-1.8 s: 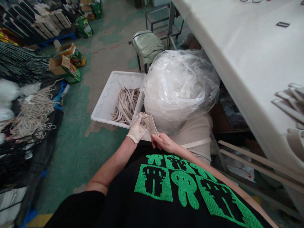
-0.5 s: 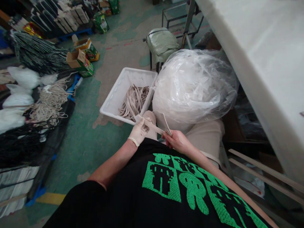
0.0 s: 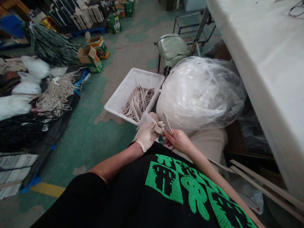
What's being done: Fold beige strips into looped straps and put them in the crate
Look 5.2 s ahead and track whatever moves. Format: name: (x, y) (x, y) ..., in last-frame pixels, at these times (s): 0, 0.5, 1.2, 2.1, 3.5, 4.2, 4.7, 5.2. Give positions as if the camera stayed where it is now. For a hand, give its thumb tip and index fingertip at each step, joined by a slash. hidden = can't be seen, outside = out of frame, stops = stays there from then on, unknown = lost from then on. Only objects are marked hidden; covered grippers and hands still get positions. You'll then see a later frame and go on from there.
beige strip: (157, 127) (166, 132) (168, 132) (171, 135) (162, 137) (181, 138) (182, 141) (185, 123)
beige strip: (168, 124) (175, 129) (181, 128) (188, 133) (218, 140) (238, 106) (234, 107) (199, 122)
translucent plastic sleeve: (149, 120) (153, 124) (155, 124) (157, 125) (158, 133) (181, 138) (182, 141) (185, 124)
left hand: (153, 119)/(156, 121) (162, 127)/(167, 126) (162, 125)/(167, 125) (168, 128)/(174, 129) (143, 115)/(147, 115) (171, 140)/(171, 141) (171, 142)/(171, 144) (185, 129)/(185, 126)
right hand: (165, 133)/(166, 142) (171, 135)/(175, 146) (171, 135)/(174, 147) (174, 138)/(176, 149) (185, 145)/(182, 146) (215, 109)/(201, 112) (216, 108)/(201, 110) (190, 122)/(183, 120)

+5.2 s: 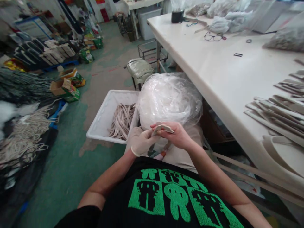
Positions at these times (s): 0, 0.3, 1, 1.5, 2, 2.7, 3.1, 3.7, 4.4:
beige strip: (157, 132) (166, 131) (115, 128) hidden hidden hidden hidden hidden hidden
beige strip: (165, 129) (193, 113) (144, 142) (168, 139) (172, 132) (165, 126) (164, 124) (161, 124) (142, 145)
translucent plastic sleeve: (157, 133) (164, 134) (113, 126) hidden hidden hidden hidden hidden hidden
translucent plastic sleeve: hidden hidden hidden hidden hidden (154, 128) (154, 137) (153, 140) (117, 132)
left hand: (159, 137)/(160, 134) (161, 146)/(162, 151) (97, 86)/(94, 86) (169, 106)/(167, 103) (166, 102)/(166, 102) (150, 141)/(151, 142) (150, 146)/(150, 136) (157, 152)/(158, 153) (118, 126)/(123, 129)
right hand: (158, 131)/(154, 131) (170, 121)/(167, 123) (139, 145)/(133, 141) (158, 142)/(154, 143) (162, 136)/(158, 136) (154, 131)/(151, 135) (152, 135)/(155, 139) (152, 134)/(155, 138) (138, 156)/(142, 163)

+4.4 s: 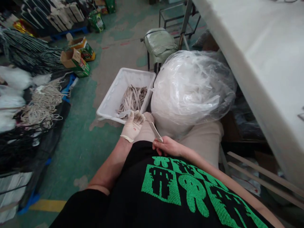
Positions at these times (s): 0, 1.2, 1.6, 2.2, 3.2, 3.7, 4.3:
beige strip: (156, 132) (157, 130) (153, 127) (140, 124) (148, 124) (153, 127) (158, 130)
beige strip: hidden (169, 133) (164, 132) (157, 127) (164, 129) (174, 131) (182, 135)
translucent plastic sleeve: (131, 115) (140, 123) (141, 123) (126, 118) (138, 122) (142, 121) (146, 124)
left hand: (133, 109)/(138, 113) (153, 127)/(153, 127) (154, 129)/(157, 123) (141, 120)/(143, 120) (149, 124)/(151, 122) (144, 119)/(144, 118) (148, 122)/(148, 118)
right hand: (151, 143)/(155, 150) (162, 134)/(163, 139) (157, 132)/(158, 139) (153, 129)/(157, 136) (160, 129)/(165, 138) (163, 131)/(166, 139) (171, 134)/(175, 143)

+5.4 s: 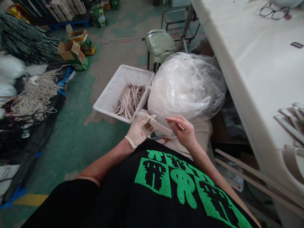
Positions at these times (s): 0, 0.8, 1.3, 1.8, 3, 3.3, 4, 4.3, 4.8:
beige strip: (159, 127) (153, 136) (155, 145) (165, 124) (141, 107) hidden hidden hidden hidden
beige strip: (181, 127) (196, 142) (182, 94) (173, 108) (193, 120) (160, 125) (208, 121) (203, 125) (203, 125)
translucent plastic sleeve: (154, 124) (151, 134) (155, 145) (165, 126) (138, 105) hidden hidden hidden hidden
left hand: (150, 117)/(151, 116) (132, 108)/(135, 105) (157, 124)/(160, 122) (171, 114)/(169, 114) (128, 91)/(127, 95) (123, 67)/(122, 69) (183, 121)/(180, 125) (190, 99)/(198, 94) (187, 96)/(190, 97)
right hand: (171, 122)/(166, 120) (183, 145)/(178, 150) (178, 99)/(168, 103) (167, 107)/(159, 108) (180, 117)/(175, 115) (152, 122)/(146, 120) (204, 120)/(193, 119) (202, 123)/(192, 123) (202, 123)/(193, 122)

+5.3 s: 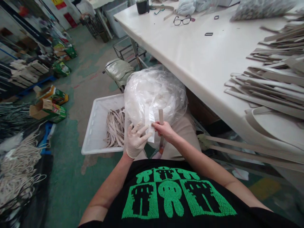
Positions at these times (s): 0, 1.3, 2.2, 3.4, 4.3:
beige strip: (161, 118) (137, 147) (130, 145) (121, 142) (129, 140)
translucent plastic sleeve: (151, 125) (103, 155) (114, 144) stops
left hand: (146, 138)/(152, 134) (115, 141)/(117, 140) (120, 142)/(122, 139) (123, 140)/(125, 136) (121, 140)/(124, 137)
right hand: (152, 123)/(155, 128) (136, 153)/(143, 162) (133, 146)/(128, 142) (134, 141)/(126, 132) (141, 142)/(135, 132)

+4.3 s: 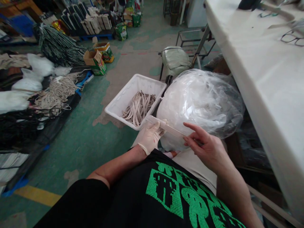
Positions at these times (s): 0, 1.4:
translucent plastic sleeve: (152, 120) (164, 123)
left hand: (162, 123)/(162, 121) (179, 137)/(183, 139)
right hand: (182, 136)/(179, 124) (187, 140)/(180, 140)

